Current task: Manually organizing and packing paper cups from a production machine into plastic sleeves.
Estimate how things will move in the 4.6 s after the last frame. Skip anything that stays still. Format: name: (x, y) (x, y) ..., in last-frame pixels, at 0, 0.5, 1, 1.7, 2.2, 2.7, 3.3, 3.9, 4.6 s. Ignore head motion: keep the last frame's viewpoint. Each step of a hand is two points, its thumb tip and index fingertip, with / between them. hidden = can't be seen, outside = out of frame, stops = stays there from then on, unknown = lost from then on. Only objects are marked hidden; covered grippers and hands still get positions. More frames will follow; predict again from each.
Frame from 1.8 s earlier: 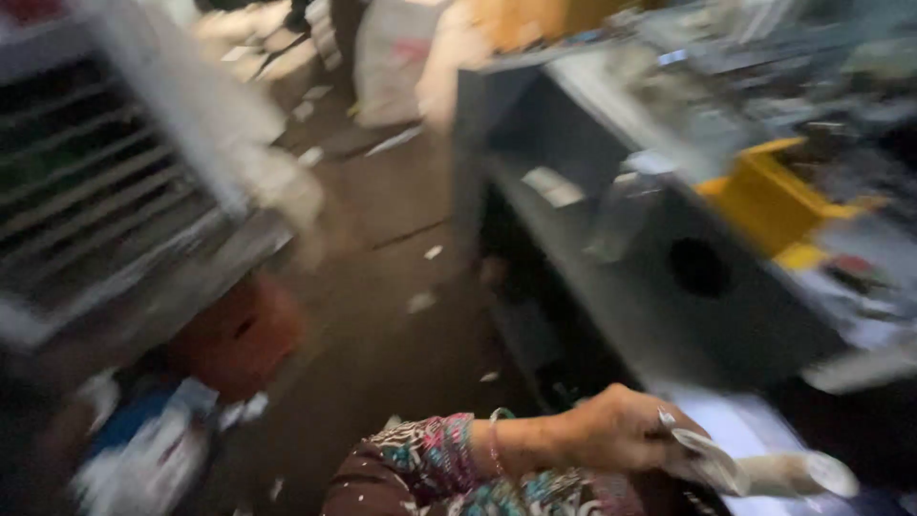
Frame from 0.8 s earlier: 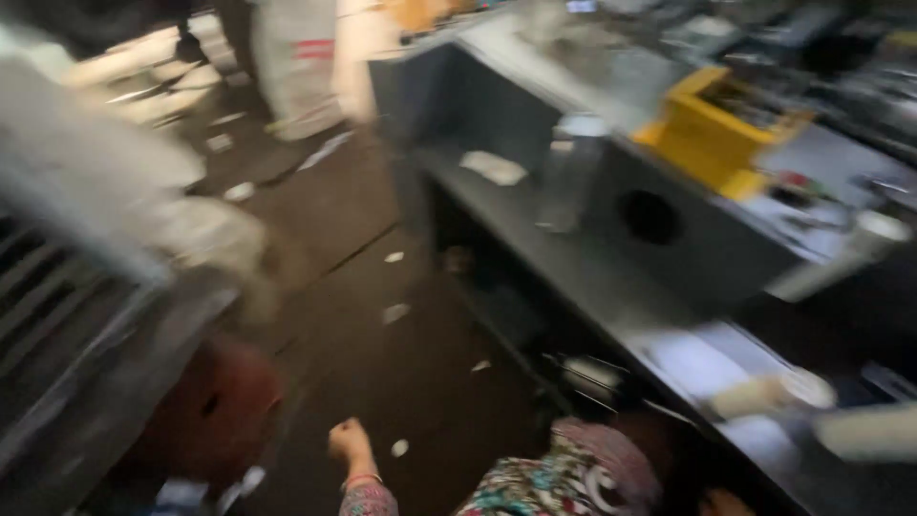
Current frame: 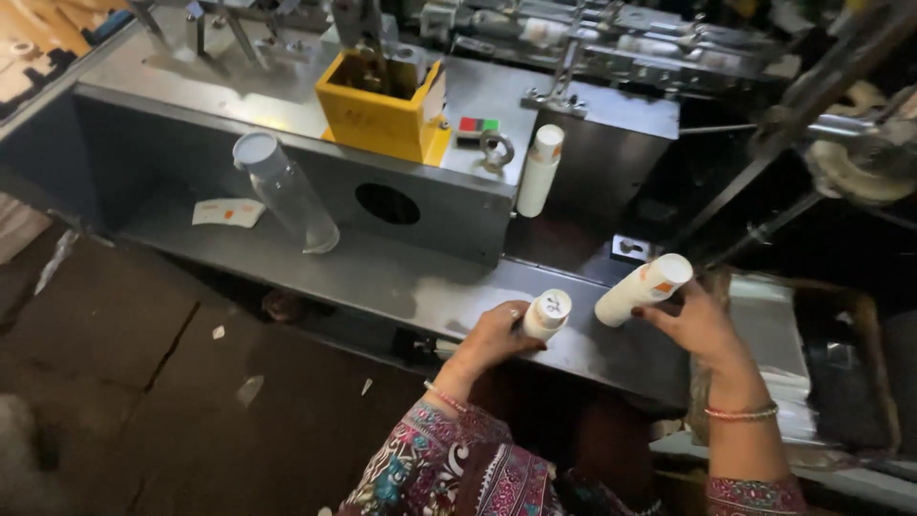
stack of white paper cups: (642, 290) (595, 337) (598, 340) (593, 335) (567, 291) stops
stack of white paper cups: (539, 171) (539, 171) (539, 171) (539, 171) (539, 171) (585, 214) (605, 343) (593, 348) (583, 347)
left hand: (540, 346)/(534, 310) (538, 348)/(531, 321) (553, 359)/(549, 359) (578, 359)/(581, 369) (601, 375)/(589, 372) (588, 371)/(584, 361) (541, 396)/(553, 378) (547, 384)/(564, 366) (552, 381)/(567, 366)
right hand: (639, 314)/(664, 270) (581, 361)/(602, 329) (602, 372)/(618, 327) (609, 351)/(623, 312) (581, 175)/(603, 141) (595, 204)/(609, 175) (606, 365)/(619, 324) (598, 371)/(609, 333) (612, 366)/(625, 325)

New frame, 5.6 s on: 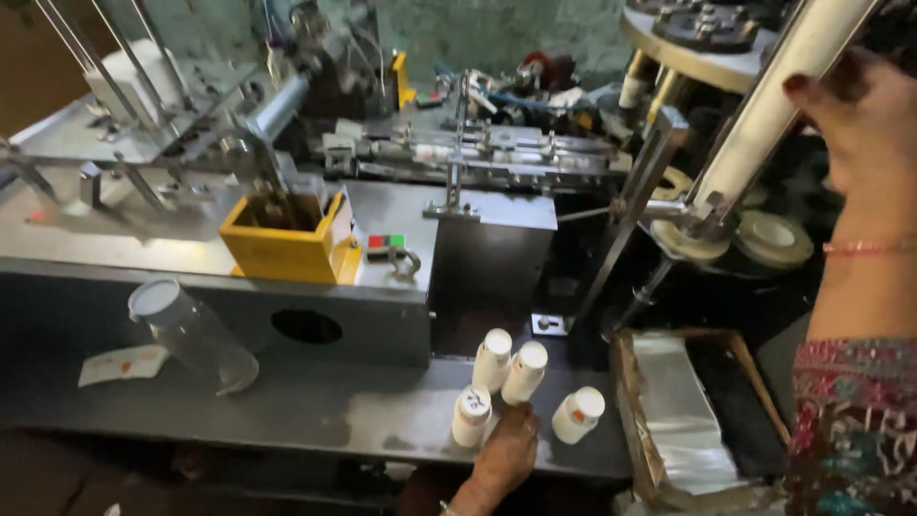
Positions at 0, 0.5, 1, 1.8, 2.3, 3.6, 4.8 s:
stack of white paper cups: (774, 100) hidden hidden (554, 429) (550, 419) (494, 418) (488, 382)
stack of white paper cups: hidden hidden hidden hidden hidden (560, 412) (478, 445)
left hand: (532, 436)/(537, 422) (532, 431)/(535, 421) (521, 440)/(537, 432) (515, 480)/(496, 445) (504, 473)/(486, 446) (496, 454)/(502, 433) (483, 487)/(486, 456)

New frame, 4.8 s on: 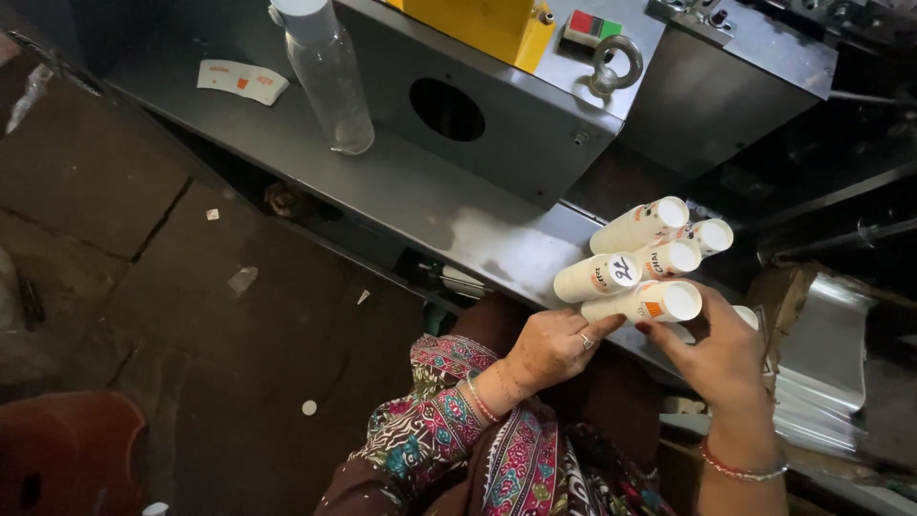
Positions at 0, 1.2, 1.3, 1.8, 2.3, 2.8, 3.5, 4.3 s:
stack of white paper cups: (739, 321) (699, 322) (696, 329) (635, 298) (638, 297) (636, 295) (649, 287) (649, 287)
stack of white paper cups: (643, 304) (648, 286) (687, 266) stops
very short stack of paper cups: hidden hidden hidden hidden hidden (746, 289) (703, 287) (703, 287)
clear plastic sleeve: hidden hidden hidden hidden hidden hidden (832, 299) (857, 360)
left hand: (599, 336)/(623, 313) (617, 330)/(630, 318) (631, 327)/(639, 318) (582, 316)/(589, 309) (599, 324)/(620, 303) (593, 324)/(618, 305) (582, 336)/(601, 319) (651, 366)/(665, 354)
right hand: (644, 324)/(676, 286) (695, 337)/(728, 314) (687, 345)/(720, 318) (635, 318)/(667, 275) (654, 315)/(680, 274) (731, 304)/(771, 295) (793, 331)/(810, 317) (780, 399)/(786, 391)

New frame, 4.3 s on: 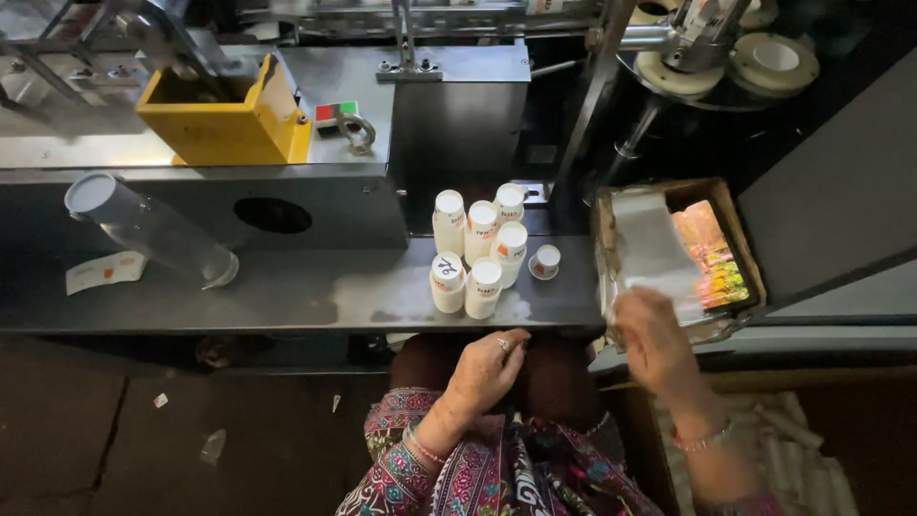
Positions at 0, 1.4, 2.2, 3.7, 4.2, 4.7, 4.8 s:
stack of white paper cups: (483, 288) (483, 288) (492, 361) hidden hidden hidden hidden
stack of white paper cups: (507, 252) (507, 252) (507, 252) (507, 252) (507, 252) (502, 258) (489, 278)
clear plastic sleeve: (645, 265) (531, 401) (495, 372) hidden hidden hidden hidden
clear plastic sleeve: hidden hidden hidden (652, 235) (610, 365) (522, 401) (521, 392)
left hand: (522, 346)/(527, 331) (529, 389)/(517, 386) (469, 332)/(468, 328) (487, 348)/(492, 351) (551, 341)/(553, 332) (500, 358)/(493, 366) (492, 367)/(491, 366)
right hand: (619, 321)/(615, 313) (521, 356)/(527, 355) (504, 318)/(505, 311) (625, 258)/(627, 251) (624, 356)/(618, 352) (509, 262)/(519, 245) (497, 274)/(510, 256)

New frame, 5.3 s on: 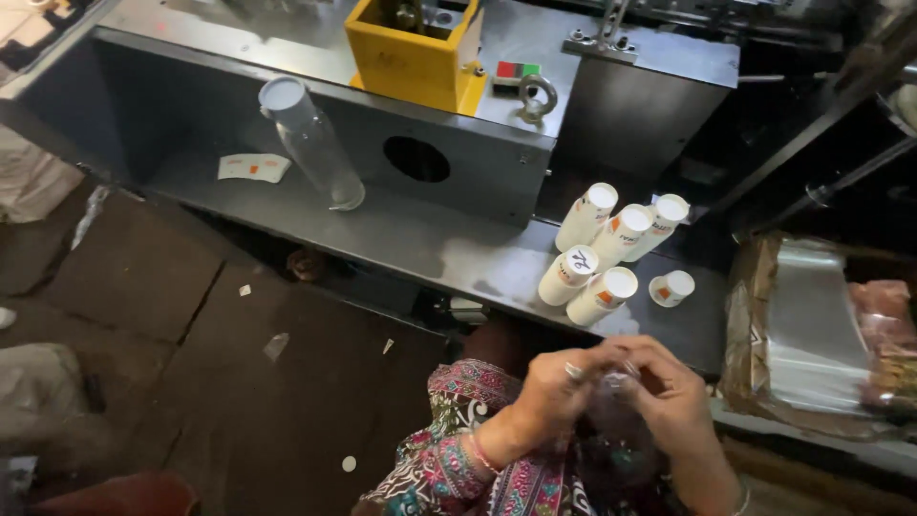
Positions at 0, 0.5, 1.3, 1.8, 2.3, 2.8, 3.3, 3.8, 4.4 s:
stack of white paper cups: (659, 224) (659, 224) (659, 224) (659, 224) (659, 224) (659, 224) (659, 224) (659, 224) (641, 276)
stack of white paper cups: (602, 295) (602, 295) (592, 315) (583, 394) (602, 442) outside hidden hidden hidden
clear plastic sleeve: (619, 423) (615, 427) (650, 294) (575, 410) (596, 450) outside hidden hidden hidden
clear plastic sleeve: hidden hidden hidden hidden hidden hidden (798, 307) (628, 384) (587, 401)
left hand: (597, 370)/(614, 350) (613, 385)/(599, 393) (566, 312)/(568, 310) (589, 319)/(593, 312) (628, 424)/(632, 394) (595, 348)/(599, 355) (591, 345)/(594, 351) (627, 355)/(620, 350) (589, 376)/(592, 372)
right hand: (619, 384)/(626, 377) (622, 384)/(623, 382) (617, 299)/(607, 289) (628, 346)/(624, 335) (641, 408)/(652, 392) (822, 437)/(824, 432) (787, 320)/(785, 319) (657, 386)/(658, 380) (645, 279)/(662, 257)

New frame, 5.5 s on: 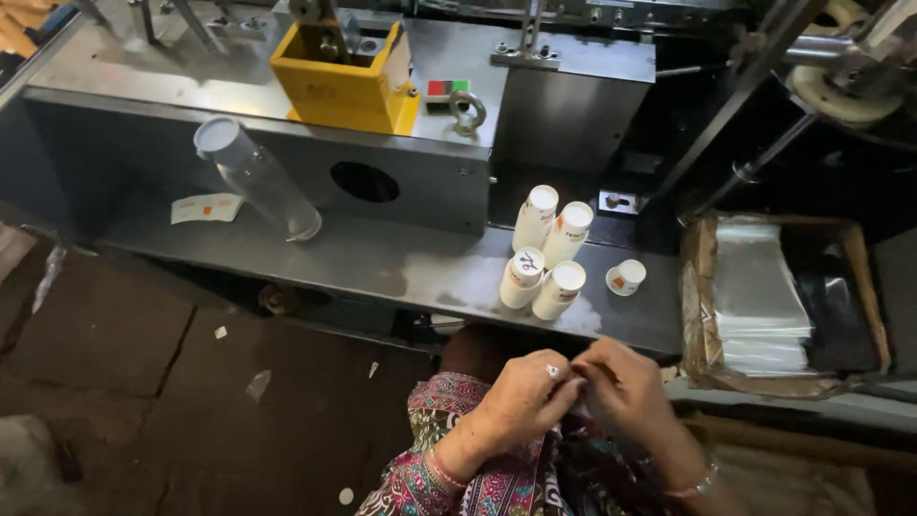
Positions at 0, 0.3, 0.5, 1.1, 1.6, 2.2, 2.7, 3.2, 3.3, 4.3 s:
stack of white paper cups: (557, 290) (557, 290) (557, 290) (564, 393) (579, 422) hidden hidden hidden hidden hidden
clear plastic sleeve: (587, 416) (595, 365) (595, 326) (559, 408) (569, 433) hidden hidden hidden hidden hidden
clear plastic sleeve: hidden hidden hidden hidden hidden (746, 276) (728, 302) (554, 377) (555, 387) (569, 414)
left hand: (581, 387)/(565, 384) (567, 346)/(564, 346) (546, 303)/(549, 299) (550, 318)/(552, 310) (596, 406)/(594, 381) (579, 358)/(581, 359) (583, 345)/(586, 347) (555, 334)/(544, 347) (553, 338)/(540, 350) (561, 362)/(570, 345)
right hand: (581, 367)/(582, 365) (591, 311)/(588, 313) (585, 268)/(583, 267) (575, 334)/(571, 329) (606, 390)/(623, 377) (733, 310)/(743, 292) (736, 326)/(732, 314) (594, 355)/(591, 339) (588, 315)/(592, 298) (598, 386)/(597, 381)

